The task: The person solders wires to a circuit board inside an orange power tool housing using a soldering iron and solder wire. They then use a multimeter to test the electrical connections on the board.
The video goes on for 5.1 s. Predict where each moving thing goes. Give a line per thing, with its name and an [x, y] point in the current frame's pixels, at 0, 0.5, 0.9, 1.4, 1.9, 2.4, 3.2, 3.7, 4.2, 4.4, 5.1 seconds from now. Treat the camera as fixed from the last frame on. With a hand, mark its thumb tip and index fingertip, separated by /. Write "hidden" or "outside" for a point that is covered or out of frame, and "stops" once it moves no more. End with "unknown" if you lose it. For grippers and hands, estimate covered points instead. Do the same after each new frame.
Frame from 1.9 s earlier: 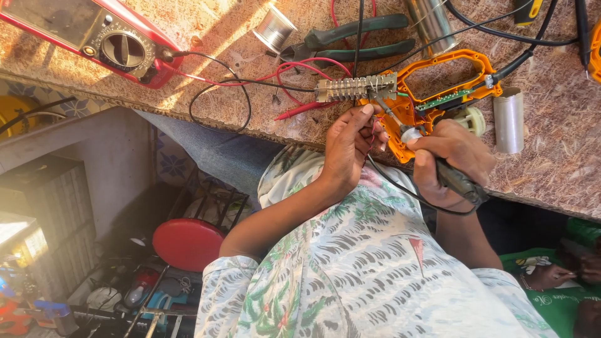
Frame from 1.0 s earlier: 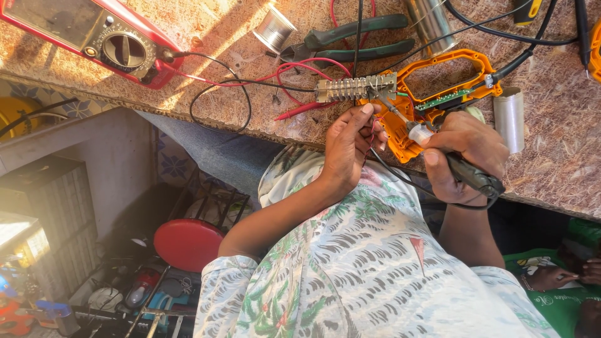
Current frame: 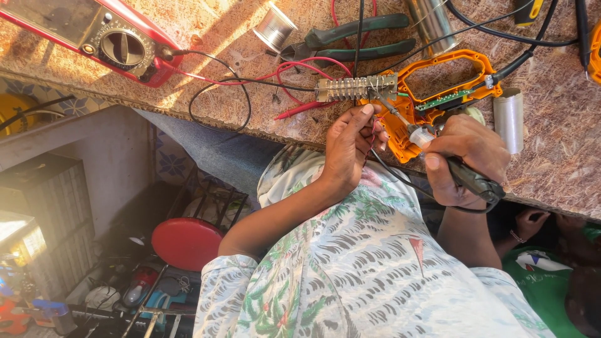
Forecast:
soldering iron: [430, 144] [424, 143] [419, 147] [427, 141] [427, 145] [427, 149] [447, 150] [427, 145] [414, 144] stops
right hand: [427, 154]/[427, 151] [425, 153]/[422, 146] [415, 166]/[416, 156] [424, 153]/[424, 148] [425, 158]/[424, 152] [430, 164]/[427, 158] [473, 167]/[466, 152] [444, 157]/[445, 147] [415, 146]/[416, 142] stops

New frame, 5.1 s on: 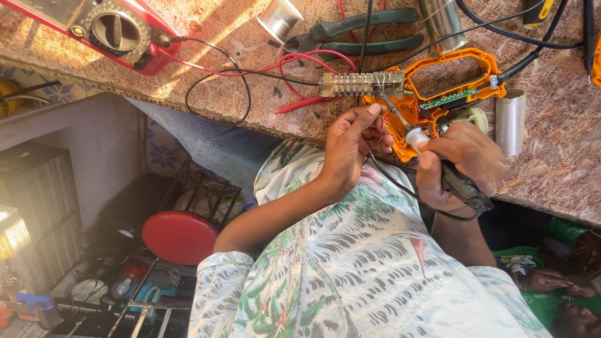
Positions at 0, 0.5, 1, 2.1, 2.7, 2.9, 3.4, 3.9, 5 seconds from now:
soldering iron: [424, 146] [426, 145] [427, 147] [438, 151] [439, 150] [440, 151] [437, 150] [436, 149] [427, 142]
thin red wire: [379, 134] [379, 135] [378, 135] [368, 148] [379, 153] [369, 153] [363, 149] stops
left hand: [375, 110]/[383, 114] [375, 109]/[379, 118] [374, 107]/[375, 119] [378, 109]/[377, 109] [377, 111]/[375, 115] [378, 110]/[372, 119] [375, 107]/[369, 118] [377, 108]/[372, 116] [376, 105]/[365, 119]
right hand: [427, 151]/[427, 145] [428, 151]/[427, 146] [431, 155]/[429, 148] [452, 167]/[452, 154] [457, 163]/[455, 153] [457, 165]/[458, 154] [456, 165]/[454, 153] [456, 161]/[455, 152] [437, 153]/[438, 144]

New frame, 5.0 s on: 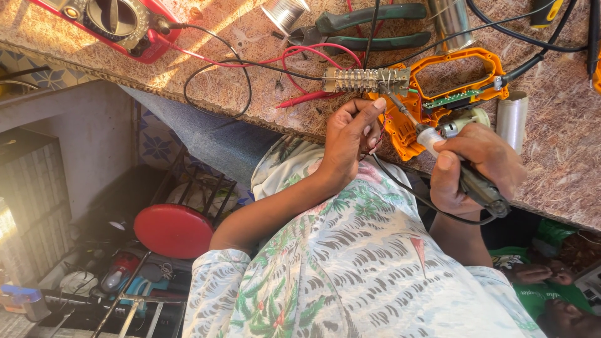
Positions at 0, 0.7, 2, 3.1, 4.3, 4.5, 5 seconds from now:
soldering iron: [435, 144] [430, 141] [437, 139] [431, 140] [424, 148] stops
thin red wire: [369, 146] [379, 144] [379, 139] stops
right hand: [446, 155]/[445, 146] [434, 149]/[431, 143] [443, 150]/[444, 136] [435, 148]/[436, 141] [417, 169]/[420, 159] stops

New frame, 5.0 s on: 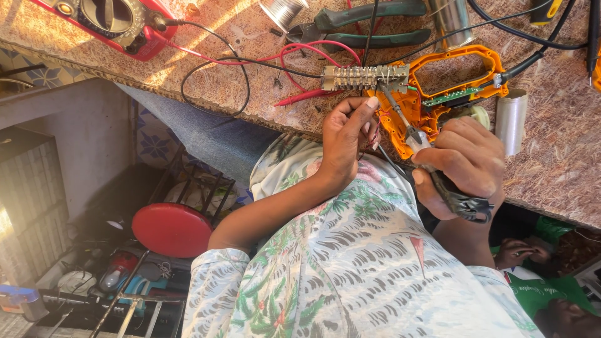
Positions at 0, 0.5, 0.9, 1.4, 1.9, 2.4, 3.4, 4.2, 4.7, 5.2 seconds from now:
soldering iron: [422, 147] [424, 145] [428, 142] [434, 140] [430, 139] [438, 142] [451, 146] [483, 114] [525, 122] [517, 98]
spool of solder wire: [284, 9] [284, 9] [284, 9] [284, 9] [284, 9] [284, 9] [284, 9] [284, 9] outside [262, 2]
left hand: [374, 104]/[371, 109] [374, 103]/[372, 109] [373, 101]/[370, 109] [373, 101]/[371, 108] [372, 102]/[371, 108] [372, 102]/[372, 107] [381, 105]/[380, 106] [365, 114]/[368, 114] outside [300, 6]/outside
right hand: [414, 169]/[418, 160] [418, 165]/[422, 157] [425, 162]/[429, 152] [435, 157]/[435, 148] [429, 157]/[431, 150] [440, 158]/[439, 150] [462, 165]/[463, 150] [513, 136]/[518, 123] [558, 148]/[559, 136] [497, 136]/[527, 114]

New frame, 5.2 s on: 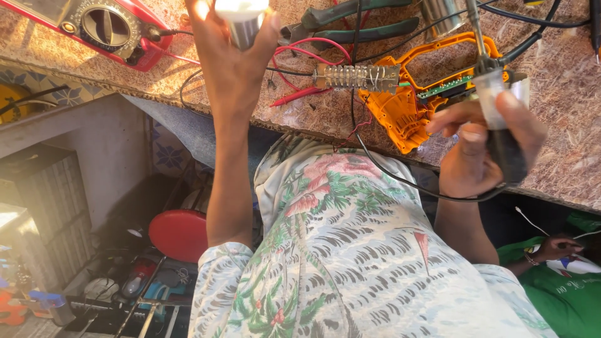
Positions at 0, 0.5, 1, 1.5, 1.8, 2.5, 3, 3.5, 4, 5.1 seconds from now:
soldering iron: [490, 92] [397, 100] [446, 95] [450, 99] [465, 128] [439, 173] [415, 169] [399, 164] [400, 161] [438, 170]
spool of solder wire: [242, 19] [325, 110] [337, 132] [333, 131] [319, 125] [338, 132] [346, 137] [352, 140] [360, 143] [334, 147]
left hand: [276, 20]/outside [359, 119]/[343, 95] [373, 135]/[357, 115] [363, 124]/[350, 120] [345, 110]/[332, 113] [357, 113]/[347, 117] [359, 114]/[351, 123] [362, 120]/[357, 123] [363, 121]/[360, 122] [352, 124]/[345, 126]
right hand: [475, 130]/[500, 107] [361, 130]/[380, 108] [406, 118]/[423, 111] [415, 125]/[437, 120] [458, 184]/[475, 142] [447, 187]/[445, 185] [410, 184]/[417, 177] [387, 180]/[393, 169] [388, 178]/[394, 167] [443, 187]/[442, 181]

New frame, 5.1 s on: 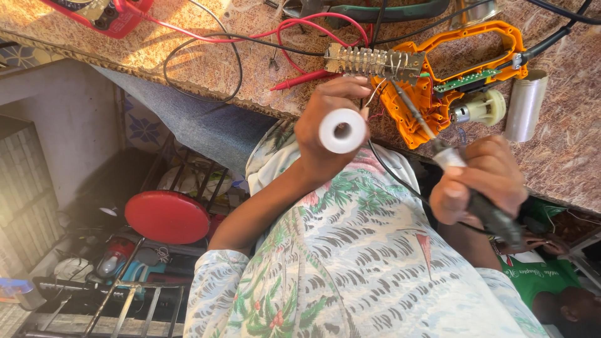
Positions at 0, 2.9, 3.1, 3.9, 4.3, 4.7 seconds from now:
soldering iron: [450, 162] [520, 136] [482, 159] [439, 159] [438, 156] [432, 160]
coiled heating element board: [375, 62] [382, 71] stops
left hand: [366, 107]/[358, 110] [366, 78]/[383, 51] [372, 85]/[382, 51] [366, 89]/[380, 56] stops
right hand: [455, 182]/[452, 174] [548, 153]/[514, 121] [499, 175]/[500, 171] [438, 175]/[448, 168] [439, 174]/[450, 165] [423, 179]/[429, 169]

